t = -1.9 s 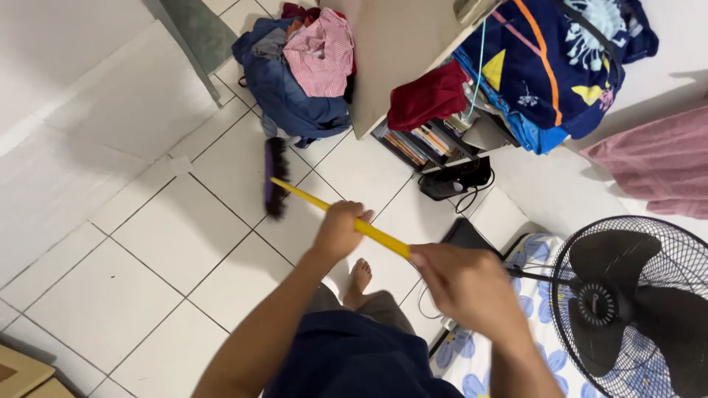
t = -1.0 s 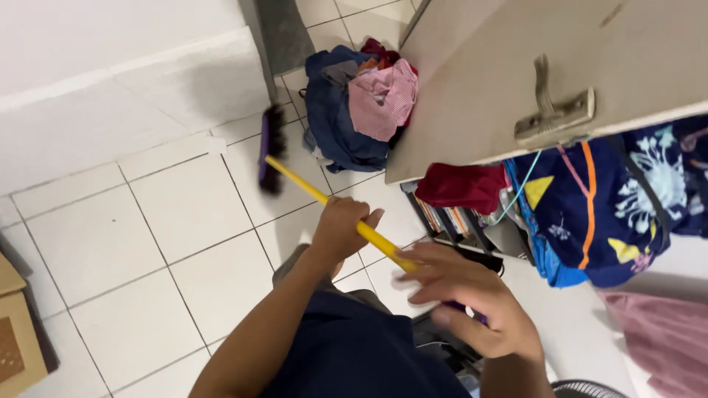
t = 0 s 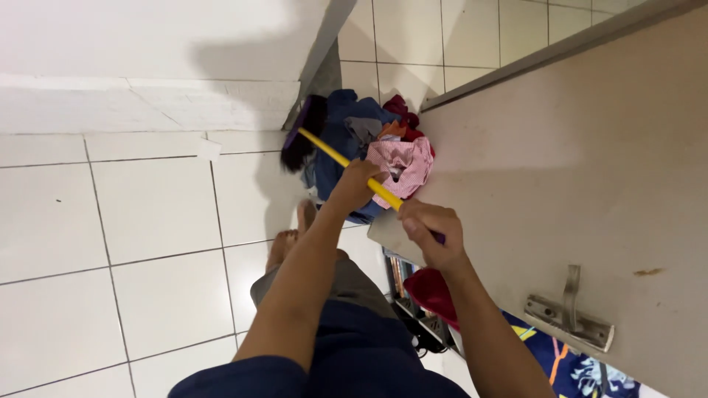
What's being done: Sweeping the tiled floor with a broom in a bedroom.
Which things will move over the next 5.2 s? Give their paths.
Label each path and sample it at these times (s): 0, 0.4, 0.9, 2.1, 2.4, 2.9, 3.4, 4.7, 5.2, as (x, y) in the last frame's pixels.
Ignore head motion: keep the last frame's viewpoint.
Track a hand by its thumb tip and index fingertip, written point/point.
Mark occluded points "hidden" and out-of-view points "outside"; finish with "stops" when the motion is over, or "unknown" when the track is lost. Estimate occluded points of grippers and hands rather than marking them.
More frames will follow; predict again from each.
broom with yellow handle and purple head: (334, 155) (333, 167) (220, 313) (320, 147) (255, 270) outside outside (293, 133) (270, 250)
left hand: (383, 182)/(379, 181) (432, 197)/(408, 203) (288, 255)/(281, 269) (438, 108)/(421, 99) (330, 202)/(318, 203) (190, 329)/(180, 334) (101, 311)/(61, 311) (277, 251)/(272, 247) (313, 300)/(306, 295)
right hand: (410, 222)/(415, 236) (560, 290)/(563, 307) (327, 249)/(321, 248) (507, 83)/(476, 77) (376, 175)/(346, 177) (174, 321)/(162, 335) (72, 270)/(49, 287) (442, 100)/(421, 93) (373, 155)/(356, 146)

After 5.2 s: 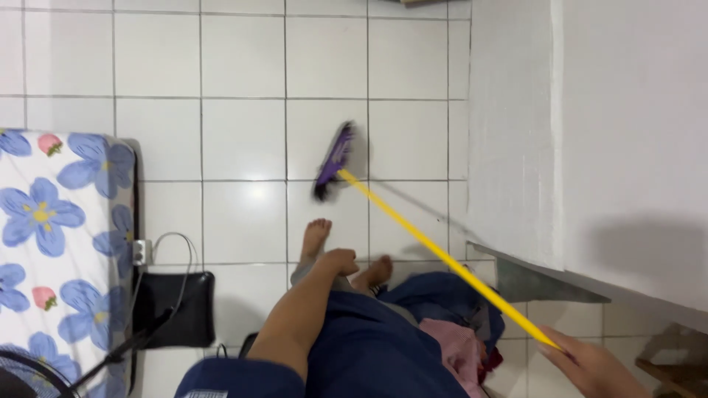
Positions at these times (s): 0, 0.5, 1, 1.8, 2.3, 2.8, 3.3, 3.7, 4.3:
broom with yellow handle and purple head: (426, 242) (293, 260) (448, 298) (445, 267) (230, 169) (238, 98) (339, 14) (415, 39) (457, 102)
left hand: (357, 273)/(355, 265) (264, 275)/(257, 268) (378, 285)/(371, 275) (364, 290)/(358, 283) (247, 238)/(242, 234) (271, 171)/(261, 163) (351, 78)/(342, 69) (402, 76)/(401, 69) (410, 147)/(436, 136)
right hand: (547, 351)/(544, 333) (380, 310)/(371, 299) outside/(519, 377) (564, 391)/(562, 377) (338, 198)/(320, 185) (330, 125)/(317, 120) (421, 67)/(403, 59) (475, 115)/(471, 105) (435, 188)/(442, 183)

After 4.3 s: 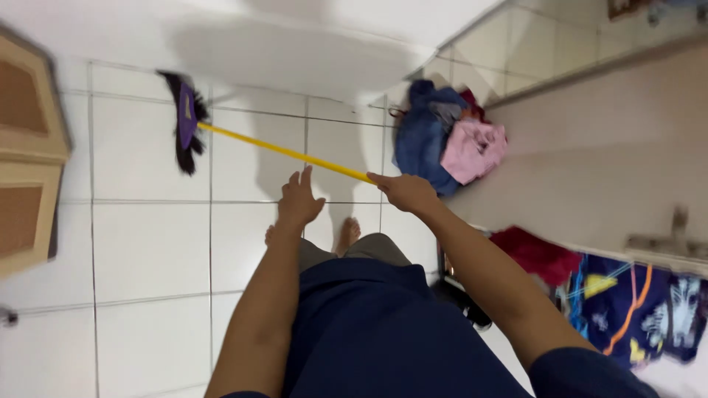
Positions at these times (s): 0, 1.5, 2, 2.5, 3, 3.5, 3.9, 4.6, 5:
broom with yellow handle and purple head: (277, 149) (430, 143) (477, 141) (511, 128) (524, 85) (564, 87) (566, 93) (599, 46) (586, 46)
left hand: (323, 202)/(307, 170) (457, 194)/(446, 191) (500, 195)/(497, 191) (509, 189)/(509, 183) (506, 136)/(501, 131) (558, 140)/(551, 137) (550, 142)/(543, 138) (568, 103)/(573, 93) (573, 101)/(563, 99)
right hand: (379, 188)/(369, 176) (544, 199)/(518, 187) (594, 183)/(572, 172) (620, 194)/(602, 179) (573, 160)/(569, 147) (674, 149)/(657, 140) (640, 155)/(633, 138) (630, 128)/(629, 118) (673, 103)/(663, 96)

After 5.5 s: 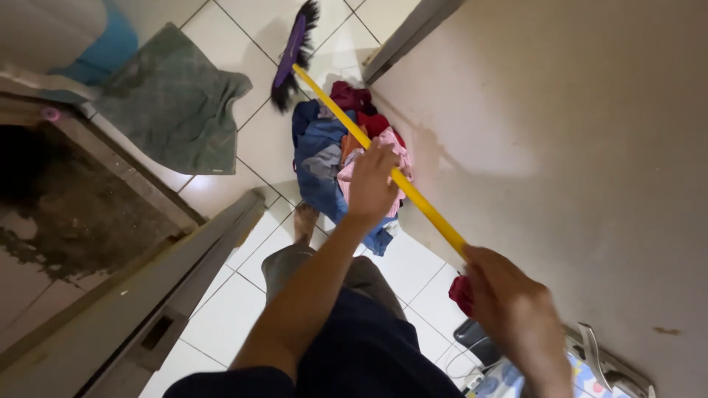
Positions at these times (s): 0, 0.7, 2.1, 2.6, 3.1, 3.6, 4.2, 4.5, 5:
broom with yellow handle and purple head: (348, 124) (302, 187) (312, 43) outside outside outside outside outside outside
left hand: (402, 173)/(396, 161) (371, 201)/(355, 180) (400, 94)/(397, 88) (382, 50)/(368, 56) (373, 36)/(364, 35) outside outside outside outside
right hand: (467, 266)/(469, 247) (430, 257)/(427, 242) (533, 76)/(544, 76) (439, 37)/(448, 39) outside outside outside outside outside

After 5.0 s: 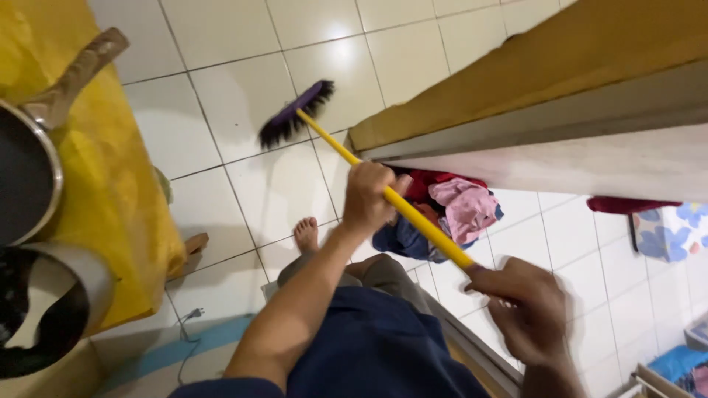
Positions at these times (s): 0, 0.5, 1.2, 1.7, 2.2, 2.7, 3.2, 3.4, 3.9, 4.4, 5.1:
broom with yellow handle and purple head: (345, 154) (295, 279) (340, 154) (259, 211) (295, 168) (349, 61) (363, 22) (351, 39) outside outside outside
left hand: (407, 177)/(383, 188) (357, 250)/(351, 250) (414, 155)/(403, 162) (343, 181)/(336, 173) (352, 157)/(346, 156) (391, 95)/(390, 96) (423, 94)/(403, 94) (369, 123)/(358, 121) (347, 72)/(339, 68) (429, 17)/(414, 20) (396, 0)/outside
right hand: (482, 288)/(481, 278) (397, 227)/(404, 228) (469, 192)/(485, 187) (417, 171)/(422, 151) (413, 129)/(419, 124) (448, 86)/(457, 77) (491, 148)/(500, 129) (399, 102)/(409, 86) (341, 25)/(357, 18) outside outside

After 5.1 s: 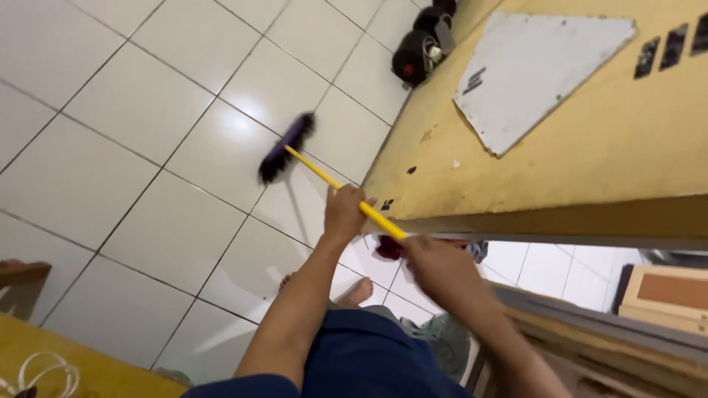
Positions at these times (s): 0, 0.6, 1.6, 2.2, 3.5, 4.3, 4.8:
broom with yellow handle and purple head: (326, 178) (247, 271) (339, 73) (267, 13) outside outside outside
left hand: (374, 202)/(364, 203) (313, 228)/(304, 240) (391, 59)/(385, 54) (342, 4)/outside outside outside outside
right hand: (414, 255)/(410, 244) (350, 217)/(365, 209) (434, 6)/(438, 11) outside outside outside outside

